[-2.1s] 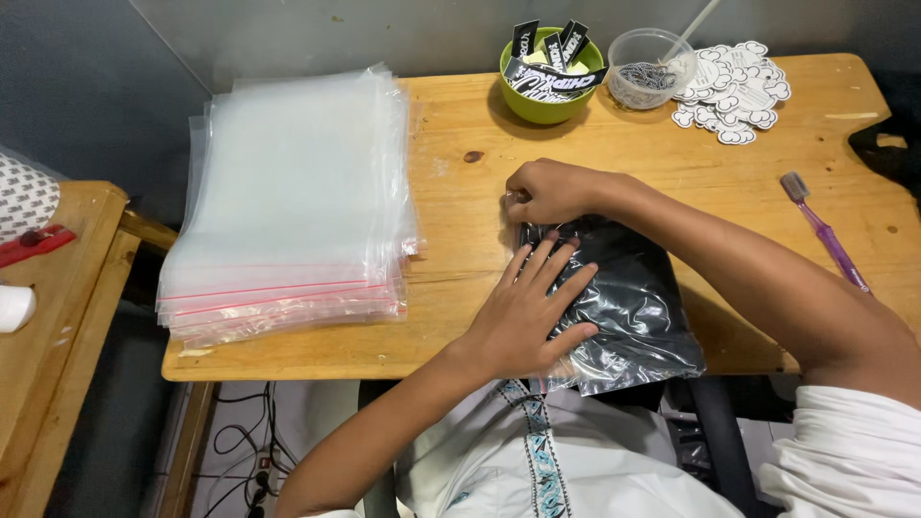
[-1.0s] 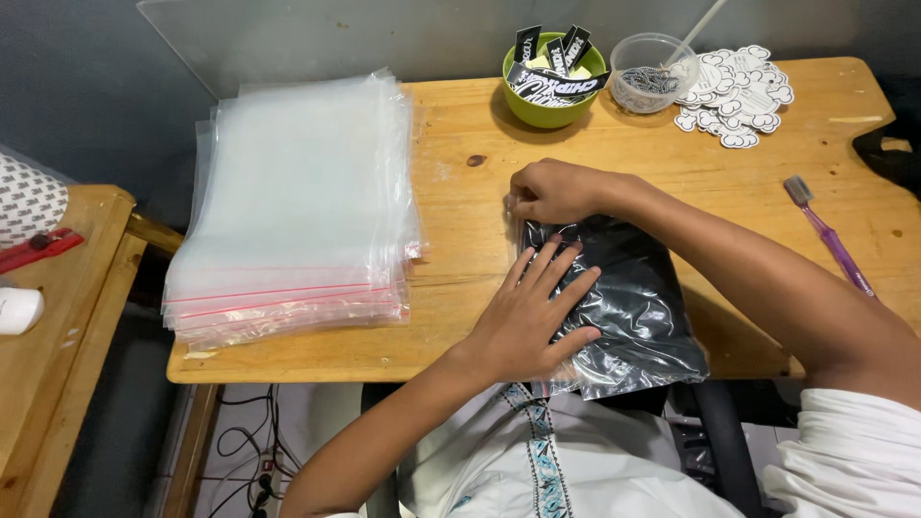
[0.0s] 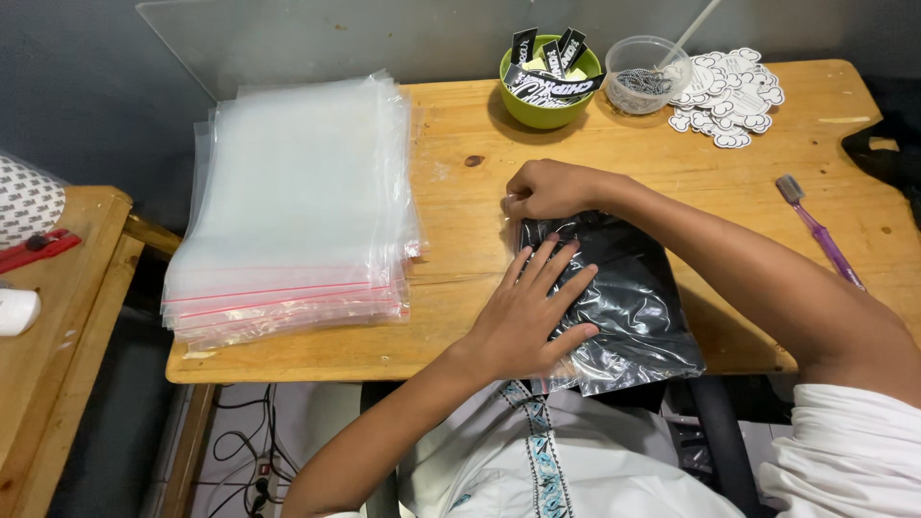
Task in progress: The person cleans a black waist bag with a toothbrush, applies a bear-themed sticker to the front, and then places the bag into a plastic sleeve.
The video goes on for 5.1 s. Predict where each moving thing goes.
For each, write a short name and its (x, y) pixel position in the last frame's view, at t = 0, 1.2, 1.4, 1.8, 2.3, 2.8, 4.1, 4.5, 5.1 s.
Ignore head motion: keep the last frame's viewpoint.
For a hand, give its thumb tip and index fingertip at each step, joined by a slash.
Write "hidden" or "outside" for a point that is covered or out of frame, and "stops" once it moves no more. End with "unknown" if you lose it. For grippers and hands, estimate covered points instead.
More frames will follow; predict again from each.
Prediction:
black waist bag in clear plastic sleeve: (604, 301) (597, 297) (604, 287) (804, 328) outside outside stops
left hand: (595, 329)/(596, 268) (524, 284)/(498, 248) (551, 296)/(522, 262) (682, 262)/(675, 209) outside outside (911, 232)/outside outside outside
right hand: (511, 210)/(523, 215) (533, 243)/(573, 171) (616, 285)/(645, 268) outside outside outside outside outside outside

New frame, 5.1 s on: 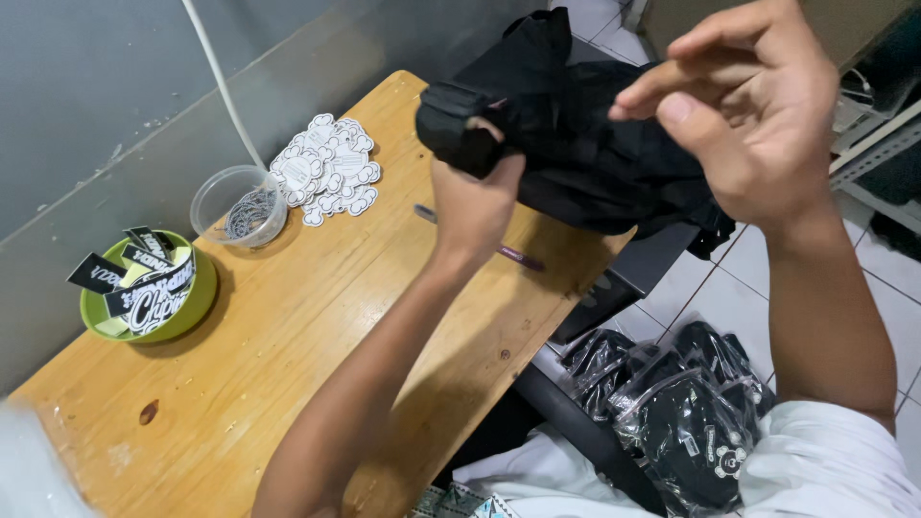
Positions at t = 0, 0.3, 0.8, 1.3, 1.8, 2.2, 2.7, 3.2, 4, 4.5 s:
black waist bag with red lining: (568, 144) (480, 280) (328, 425) (311, 450) (279, 436) (173, 472) (196, 515) (156, 517) (189, 463) (194, 462)
purple toothbrush: (482, 239) (482, 239) (482, 239) (493, 255) (480, 206) (472, 220) (459, 242) (439, 274) stops
left hand: (512, 155)/(500, 149) (396, 266)/(369, 249) (217, 452)/(184, 407) (180, 502)/(150, 432) (137, 496)/(134, 456) outside outside outside/(158, 446) (267, 434)/(289, 424) (330, 434)/(317, 451)
right hand: (663, 95)/(684, 53) (553, 216)/(560, 117) (463, 195)/(457, 167) (466, 258)/(468, 243) (458, 218)/(445, 180) (339, 165)/(349, 152) (415, 315)/(348, 272) (294, 464)/(190, 453) (271, 378)/(252, 331) (262, 275)/(267, 308)

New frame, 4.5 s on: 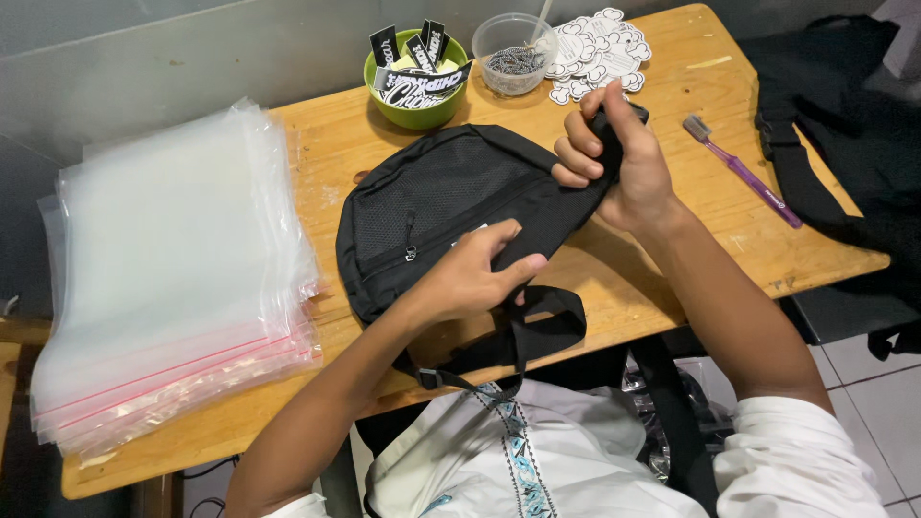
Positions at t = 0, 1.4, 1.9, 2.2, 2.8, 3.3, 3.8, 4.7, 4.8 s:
black waist bag with red lining: (446, 213) (443, 207) (448, 210) (451, 208) (448, 205) (446, 205) (446, 205) (492, 232) (516, 238)
left hand: (543, 260)/(522, 268) (498, 239)/(533, 234) (515, 243)/(491, 258) (532, 263)/(525, 279) (496, 244)/(508, 253) (495, 244)/(501, 258) (502, 250)/(491, 269) (497, 232)/(504, 233) (507, 235)/(514, 239)
right hand: (616, 81)/(591, 116) (592, 140)/(591, 129) (614, 158)/(598, 128) (633, 137)/(611, 111) (515, 293)/(511, 219) (523, 208)/(533, 186) (542, 188)/(546, 174) (556, 257)/(592, 251) (553, 279)/(569, 284)

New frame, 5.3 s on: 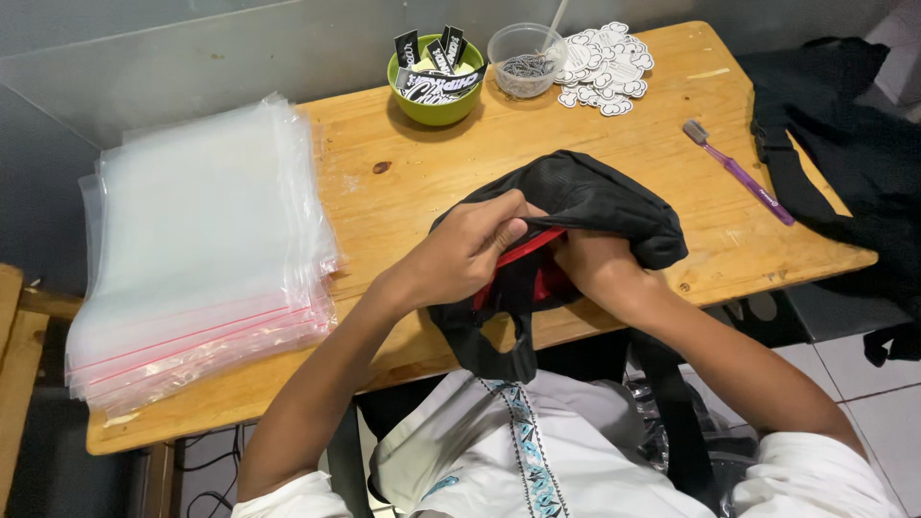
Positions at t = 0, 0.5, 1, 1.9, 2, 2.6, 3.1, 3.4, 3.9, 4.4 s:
black waist bag with red lining: (554, 223) (540, 228) (539, 238) (527, 236) (529, 234) (523, 236) (513, 265) (513, 258) (533, 251) (529, 242)
purple toothbrush: (738, 171) (738, 171) (738, 171) (738, 171) (738, 171) (738, 171) (738, 171) (738, 171) (735, 165) (587, 161)
left hand: (530, 212)/(524, 233) (527, 232)/(518, 250) (531, 277)/(515, 277) (482, 310)/(498, 252) (483, 310)/(500, 246) (509, 281)/(508, 223) (521, 260)/(521, 213) (523, 259)/(521, 210) (493, 247)/(496, 210) (470, 241)/(458, 203)
right hand: (554, 244)/(560, 243) (529, 277)/(554, 267) (496, 294)/(512, 287) (563, 316)/(561, 254) (567, 318)/(564, 251) (533, 268)/(523, 201) (533, 280)/(537, 212) (521, 282)/(528, 217) (714, 166)/(739, 142) (598, 187)/(609, 167)

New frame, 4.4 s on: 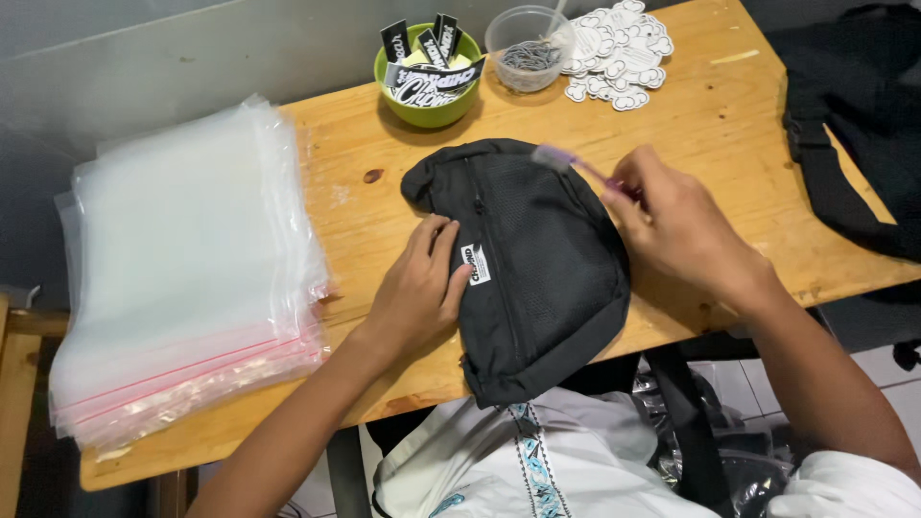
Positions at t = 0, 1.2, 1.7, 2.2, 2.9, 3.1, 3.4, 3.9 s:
purple toothbrush: (597, 177) (624, 230) (656, 300) (567, 343) (616, 328) (661, 262) (635, 278) (656, 240)
left hand: (468, 266)/(454, 224) (506, 292)/(521, 244) (539, 315)/(523, 246) (539, 314)/(521, 249) (532, 317)/(522, 247) (534, 317)/(522, 244) (531, 316)/(568, 280) (533, 317)/(569, 285)
right hand: (609, 203)/(622, 182) (640, 248)/(660, 247) (704, 316)/(695, 314) (595, 333)/(596, 327) (658, 328)/(660, 328) (707, 264)/(702, 261) (673, 286)/(677, 279) (686, 263)/(696, 245)

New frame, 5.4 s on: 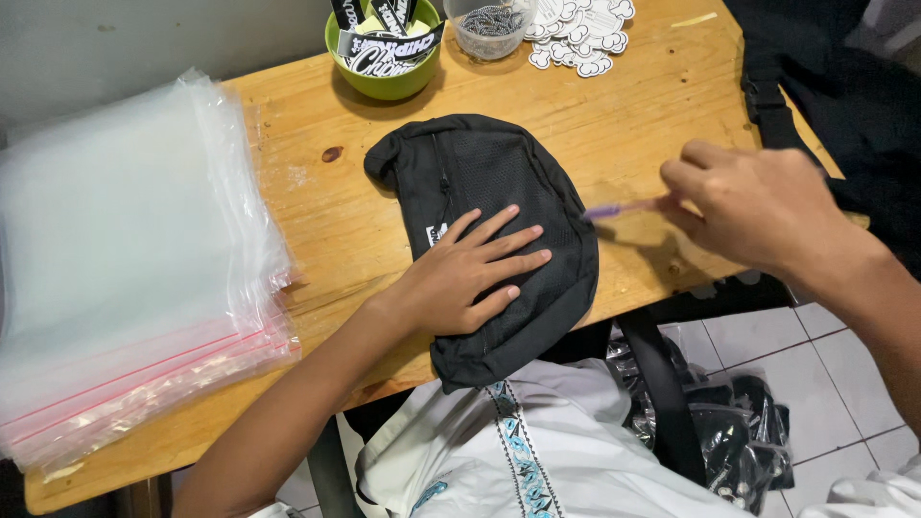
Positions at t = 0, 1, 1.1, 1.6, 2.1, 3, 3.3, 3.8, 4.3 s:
purple toothbrush: (645, 206) (566, 93) (525, 106) (461, 164) (452, 171) (475, 265) (479, 284) (480, 246) (470, 132)
left hand: (514, 290)/(549, 256) (513, 298)/(551, 265) (503, 262)/(529, 227) (403, 188)/(390, 196) (393, 192)/(382, 185) (413, 228)/(395, 227) (408, 234)/(393, 232) (403, 235)/(374, 225) (404, 265)/(452, 213)
right hand: (656, 200)/(689, 188) (568, 92)/(600, 89) (533, 111)/(559, 103) (479, 173)/(479, 160) (472, 179)/(473, 182) (502, 275)/(502, 275) (505, 288)/(512, 296) (510, 251)/(505, 246) (486, 142)/(491, 130)

